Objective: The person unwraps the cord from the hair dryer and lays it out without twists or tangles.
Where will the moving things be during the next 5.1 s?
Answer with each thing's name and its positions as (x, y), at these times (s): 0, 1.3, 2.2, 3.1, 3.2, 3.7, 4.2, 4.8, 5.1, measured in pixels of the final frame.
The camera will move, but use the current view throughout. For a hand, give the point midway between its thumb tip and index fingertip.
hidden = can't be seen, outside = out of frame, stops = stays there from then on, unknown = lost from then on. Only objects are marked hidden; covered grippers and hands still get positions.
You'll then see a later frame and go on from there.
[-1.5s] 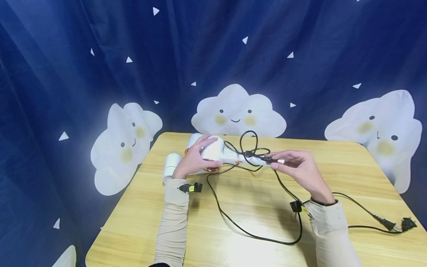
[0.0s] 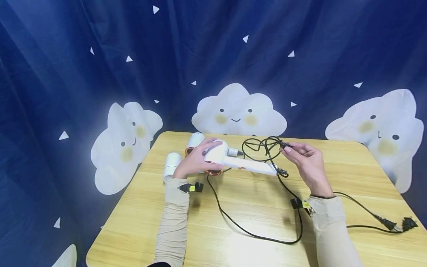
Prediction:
white hair dryer: (225, 159) (215, 143) (198, 183) (196, 194) stops
black power cord with plug: (269, 146) (276, 171) (318, 169) (331, 172) (329, 173) (315, 168) (312, 176) (313, 173) (319, 167)
left hand: (221, 155) (203, 141) (187, 179) (188, 183) (201, 177) (308, 172) (314, 177) (314, 176) (310, 149)
right hand: (287, 148) (292, 167) (375, 152) (371, 143) (365, 143) (327, 138) (320, 155) (329, 162) (340, 164)

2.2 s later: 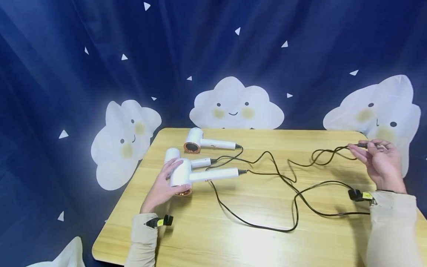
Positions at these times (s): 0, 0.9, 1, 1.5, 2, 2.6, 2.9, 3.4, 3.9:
white hair dryer: (195, 177) (193, 188) stops
black power cord with plug: (314, 159) (326, 163) (323, 163) (309, 159) (307, 167) (307, 164) (313, 158) (317, 147) (320, 152)
left hand: (184, 174) (185, 177) (197, 171) (302, 163) (309, 168) (308, 167) (303, 141) (275, 115) (263, 125)
right hand: (370, 141) (364, 133) (358, 132) (320, 129) (314, 145) (324, 152) (335, 155) (339, 158) (352, 155)

